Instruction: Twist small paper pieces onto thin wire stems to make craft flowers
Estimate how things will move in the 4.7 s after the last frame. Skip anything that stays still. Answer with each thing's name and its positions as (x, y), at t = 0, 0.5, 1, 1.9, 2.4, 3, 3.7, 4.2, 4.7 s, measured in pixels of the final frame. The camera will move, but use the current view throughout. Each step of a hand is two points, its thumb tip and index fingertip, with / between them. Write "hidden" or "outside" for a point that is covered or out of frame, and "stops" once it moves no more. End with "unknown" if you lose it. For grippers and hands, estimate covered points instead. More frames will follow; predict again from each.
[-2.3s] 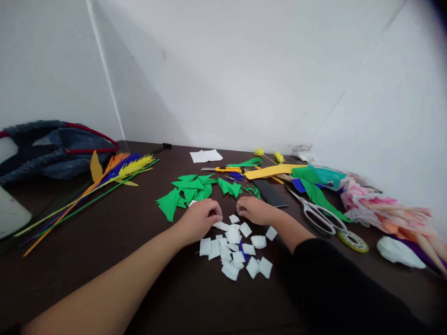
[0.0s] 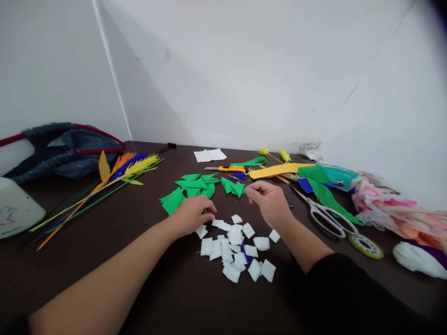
thin wire stem with white tip: (247, 191) (240, 192) (223, 206) (230, 208) hidden hidden hidden (226, 205) (227, 200)
small white paper square: (221, 225) (219, 207) (218, 200) (227, 205) (229, 205) (226, 211) (227, 201) (225, 204) (227, 199)
left hand: (215, 217)/(217, 216) (218, 209)/(219, 211) (219, 200)/(218, 199) (224, 210)/(224, 206) (223, 219)/(220, 221) (225, 210)/(221, 216) (220, 215)/(213, 222) (225, 208)/(227, 207) (224, 203)/(225, 204)
right hand: (248, 190)/(248, 193) (241, 195)/(236, 194) (223, 209)/(220, 207) (229, 208)/(230, 211) (234, 207)/(234, 212) (233, 206)/(230, 210) (228, 201)/(227, 205) (227, 204)/(235, 197) (226, 202)/(226, 205)

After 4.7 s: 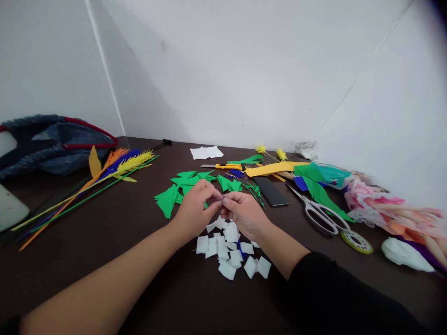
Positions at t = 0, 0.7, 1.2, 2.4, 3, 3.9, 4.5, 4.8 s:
thin wire stem with white tip: (223, 198) (230, 199) (223, 202) (216, 203) (219, 202) (224, 202) (232, 203) (230, 200)
small white paper square: (223, 197) (229, 199) (223, 202) (215, 203) (219, 201) (226, 202) (231, 203) (228, 199)
left hand: (220, 201)/(221, 202) (228, 199)/(228, 202) (228, 203)/(221, 197) (218, 201)/(215, 198) (222, 201)/(218, 197) (227, 202)/(225, 194) (169, 196)/(164, 194) (203, 207)/(194, 209)
right hand: (222, 200)/(222, 203) (231, 202)/(232, 208) (225, 205)/(222, 202) (221, 204)/(216, 209) (221, 207)/(214, 207) (228, 202)/(224, 204) (231, 199)/(237, 208) (232, 201)/(228, 202)

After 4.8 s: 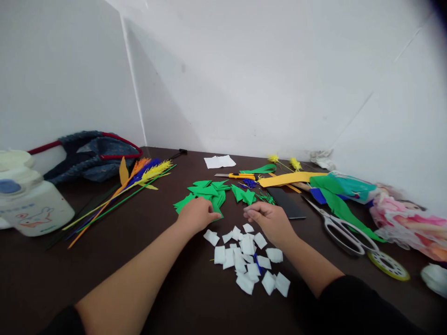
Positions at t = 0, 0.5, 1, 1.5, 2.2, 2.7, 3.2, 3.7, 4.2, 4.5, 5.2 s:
thin wire stem with white tip: (247, 211) (238, 211) (244, 211) (238, 212) (244, 213) (245, 218) (242, 211) (239, 213) hidden hidden hidden
small white paper square: (246, 210) (237, 210) (243, 211) (243, 212) (243, 213) (242, 212) (241, 211) hidden hidden hidden hidden
green paper triangle: (217, 210) (217, 210) (217, 207) (235, 200) (237, 205) (240, 208) (235, 200) (233, 203) (233, 204) (235, 209) (238, 212)
left hand: (220, 216)/(211, 217) (213, 210)/(209, 212) (214, 209)/(213, 211) (234, 208)/(228, 192) (240, 211)/(231, 214) (243, 219)/(238, 216) (243, 210)/(235, 209) (239, 212)/(234, 213) (235, 210)/(227, 218) (237, 213)/(230, 219) (246, 219)/(244, 216)
right hand: (250, 212)/(246, 213) (242, 215)/(236, 211) (245, 214)/(243, 216) (238, 215)/(237, 215) (246, 216)/(242, 217) (244, 220)/(246, 217) (245, 213)/(242, 209) (240, 213)/(240, 213) (240, 208)/(233, 210) (243, 210)/(236, 211) (242, 224)/(247, 223)

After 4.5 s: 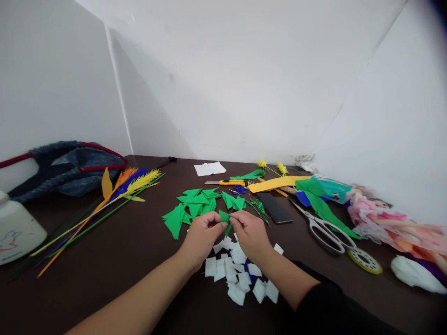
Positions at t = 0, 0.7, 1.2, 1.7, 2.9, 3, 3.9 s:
green paper triangle: (225, 220) (228, 222) (226, 227) (226, 227) (224, 229) (224, 229) (224, 220)
left hand: (227, 223)/(220, 230) (235, 229)/(234, 225) (237, 234)/(231, 233) (226, 221)/(225, 227) (232, 234)/(228, 232) (233, 231)/(228, 234) (233, 222)/(233, 226)
right hand: (233, 219)/(226, 221) (232, 234)/(237, 232) (234, 235)/(237, 236) (234, 237)/(238, 239) (232, 232)/(233, 232) (232, 231)/(233, 232) (237, 221)/(233, 222)

